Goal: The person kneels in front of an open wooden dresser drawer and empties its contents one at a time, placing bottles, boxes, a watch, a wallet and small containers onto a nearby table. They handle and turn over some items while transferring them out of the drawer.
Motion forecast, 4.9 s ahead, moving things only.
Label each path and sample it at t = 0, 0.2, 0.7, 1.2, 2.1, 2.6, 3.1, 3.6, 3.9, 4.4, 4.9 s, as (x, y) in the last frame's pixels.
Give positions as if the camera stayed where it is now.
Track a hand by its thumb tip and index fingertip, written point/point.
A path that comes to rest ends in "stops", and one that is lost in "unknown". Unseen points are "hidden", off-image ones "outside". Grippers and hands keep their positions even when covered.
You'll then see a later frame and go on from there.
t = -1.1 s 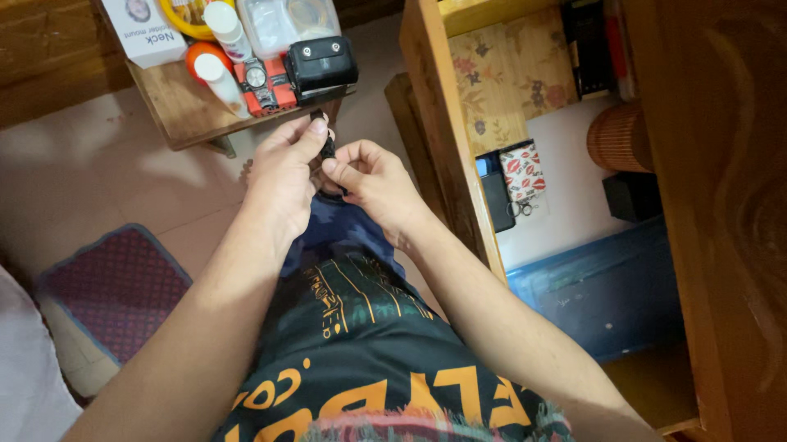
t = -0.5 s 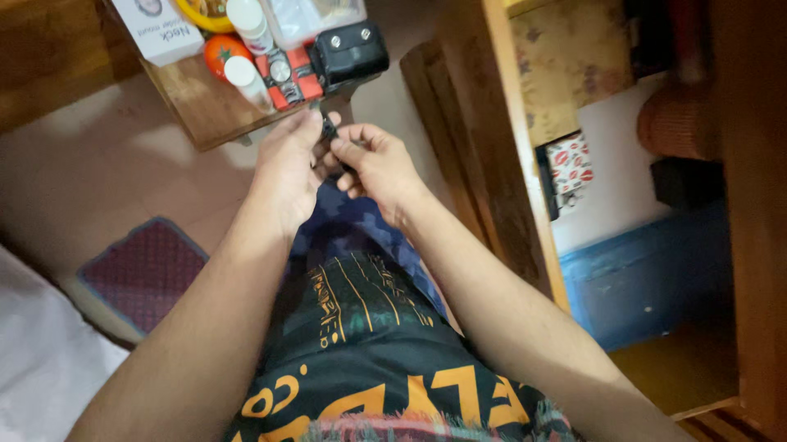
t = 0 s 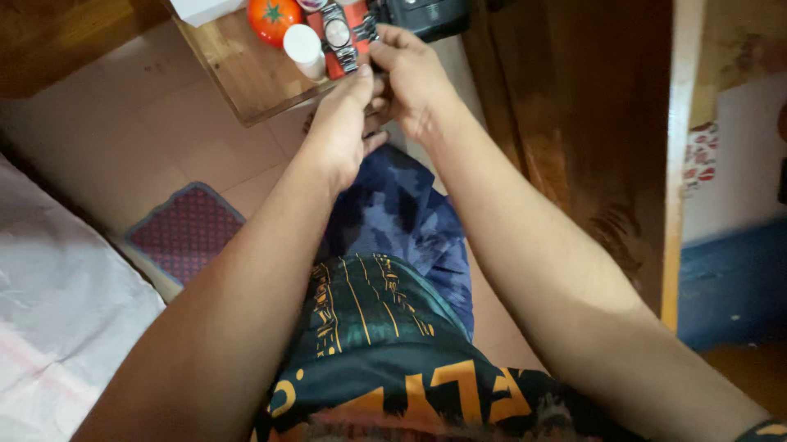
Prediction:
left hand: (363, 71)/(382, 79) (358, 66)/(372, 68) (355, 66)/(369, 72) (358, 69)/(368, 76) (366, 68)/(378, 82) (408, 31)/(413, 47) (658, 33)/(657, 35) (755, 143)/(756, 132) (745, 170)/(747, 159) (706, 174)/(702, 169) (650, 175)/(643, 166)
right hand: (375, 46)/(364, 36) (360, 38)/(352, 20) (354, 50)/(352, 34) (363, 59)/(372, 44) (366, 65)/(367, 52) (452, 18)/(438, 13) (724, 61)/(718, 32) (780, 166)/(776, 142) (777, 208)/(773, 188) (731, 218)/(718, 205) (686, 221)/(673, 205)

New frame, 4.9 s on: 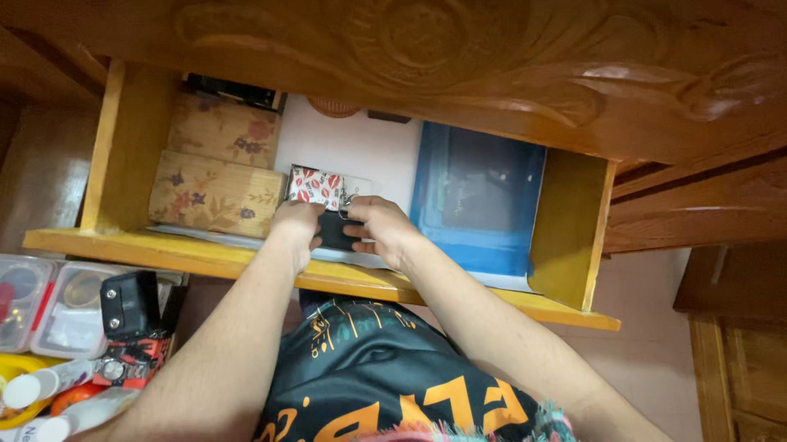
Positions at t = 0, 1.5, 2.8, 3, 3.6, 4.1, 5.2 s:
small white pouch with red lip print: (316, 188) (356, 183) (417, 220) (419, 220) (426, 224) hidden (400, 200)
left hand: (321, 208)/(319, 206) (327, 159)/(350, 172) (420, 175)/(428, 157) (397, 166)/(414, 156) (428, 180)/(443, 172) (400, 160)/(433, 154) (377, 153)/(418, 177)
right hand: (350, 209)/(350, 203) (371, 168)/(362, 167) (453, 160)/(410, 151) (433, 179)/(408, 150) (465, 173)/(437, 158) (420, 203)/(423, 157) (376, 218)/(415, 174)

